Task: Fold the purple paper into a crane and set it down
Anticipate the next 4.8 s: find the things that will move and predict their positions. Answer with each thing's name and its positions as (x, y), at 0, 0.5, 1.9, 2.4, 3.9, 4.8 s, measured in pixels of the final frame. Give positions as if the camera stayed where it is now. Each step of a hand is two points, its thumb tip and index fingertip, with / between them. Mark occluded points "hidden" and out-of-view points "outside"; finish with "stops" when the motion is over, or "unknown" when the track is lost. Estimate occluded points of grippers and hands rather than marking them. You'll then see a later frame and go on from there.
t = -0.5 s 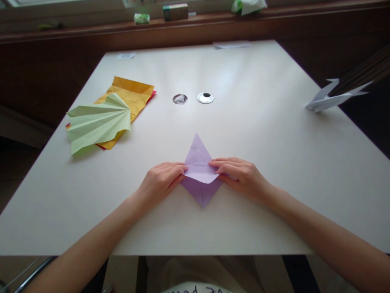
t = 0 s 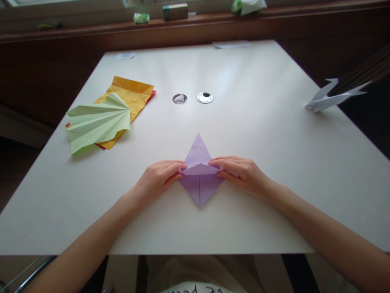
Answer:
purple origami paper: (200, 171) (199, 170) (198, 139) (199, 138) (198, 139) (194, 150)
left hand: (182, 175)/(184, 176) (180, 172)/(188, 164) (196, 154)/(201, 147) (194, 154)/(200, 144) (195, 146)/(203, 129) (194, 175)/(202, 149)
right hand: (220, 171)/(210, 167) (220, 171)/(214, 173) (210, 137)/(210, 142) (212, 136)/(211, 138) (226, 144)/(214, 145) (211, 158)/(206, 161)

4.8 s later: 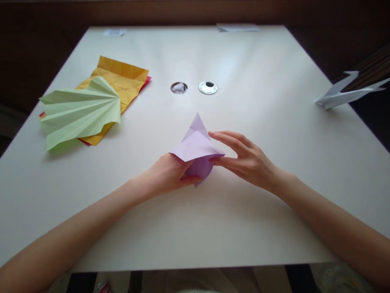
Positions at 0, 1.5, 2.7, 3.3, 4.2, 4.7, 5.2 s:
left hand: (197, 178)/(207, 148) (202, 178)/(207, 153) (201, 177)/(206, 161) stops
right hand: (219, 160)/(212, 164) (213, 157)/(207, 159) (207, 157)/(195, 148) stops

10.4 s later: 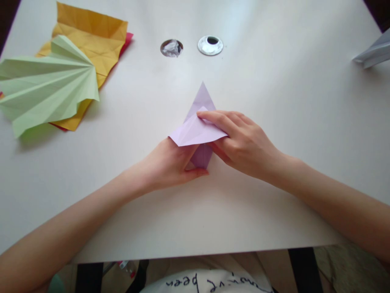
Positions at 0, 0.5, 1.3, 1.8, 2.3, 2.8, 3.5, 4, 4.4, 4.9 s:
purple origami paper: (199, 130) (199, 130) (199, 129) (200, 128) (202, 129) (204, 127) (204, 127) stops
left hand: (204, 169)/(213, 135) (204, 160)/(211, 136) (203, 159)/(205, 152) (201, 160)/(200, 159) (199, 155)/(203, 158) (206, 148)/(203, 141) (216, 139)/(204, 142) (217, 145)/(201, 144) (222, 145)/(206, 141) (219, 142)/(207, 145)
right hand: (215, 138)/(196, 132) (215, 139)/(197, 133) (215, 136)/(196, 131) (234, 157)/(223, 154) (226, 164)/(211, 159) (221, 170)/(211, 164) (223, 168)/(211, 165) (223, 169)/(216, 169) stops

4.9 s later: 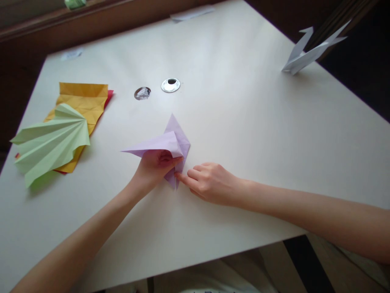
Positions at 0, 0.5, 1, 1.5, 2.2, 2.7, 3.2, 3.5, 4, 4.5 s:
purple origami paper: (170, 148) (172, 148) (172, 148) (171, 148) (170, 150) (170, 150) (170, 152) (169, 152) (170, 151) (168, 156)
left hand: (181, 159)/(173, 163) (184, 162)/(174, 166) (182, 159)/(176, 163) (178, 162)/(174, 165) (173, 178)/(180, 165) (177, 178)/(181, 162) (171, 176)/(181, 165) (172, 176)/(181, 165) (172, 177)/(181, 164) (174, 179)/(183, 169)
right hand: (191, 180)/(184, 179) (191, 180)/(185, 180) (190, 180)/(184, 179) (190, 180)/(183, 179) (190, 180)/(182, 178) (189, 180)/(182, 178) (189, 180)/(185, 180) (188, 183)/(182, 183) (187, 194)/(179, 193) (195, 168)/(186, 167)

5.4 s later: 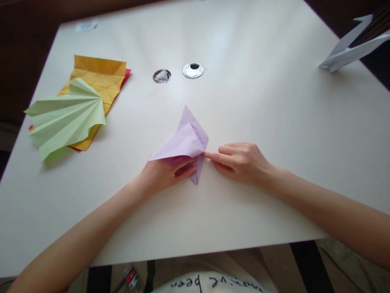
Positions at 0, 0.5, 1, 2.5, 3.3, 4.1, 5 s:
purple origami paper: (187, 145) (188, 144) (189, 144) (188, 147) (185, 146) (185, 147) (189, 154)
left hand: (192, 166)/(196, 157) (191, 162)/(188, 154) (202, 154)/(191, 160) (196, 158)/(195, 150) (195, 158)/(196, 147) (195, 158)/(194, 139) (187, 138)/(192, 118)
right hand: (216, 158)/(206, 157) (214, 159)/(204, 158) (213, 161)/(205, 163) (216, 157)/(202, 157) (199, 150)/(187, 141) (199, 150)/(187, 141) (200, 152)/(189, 136)

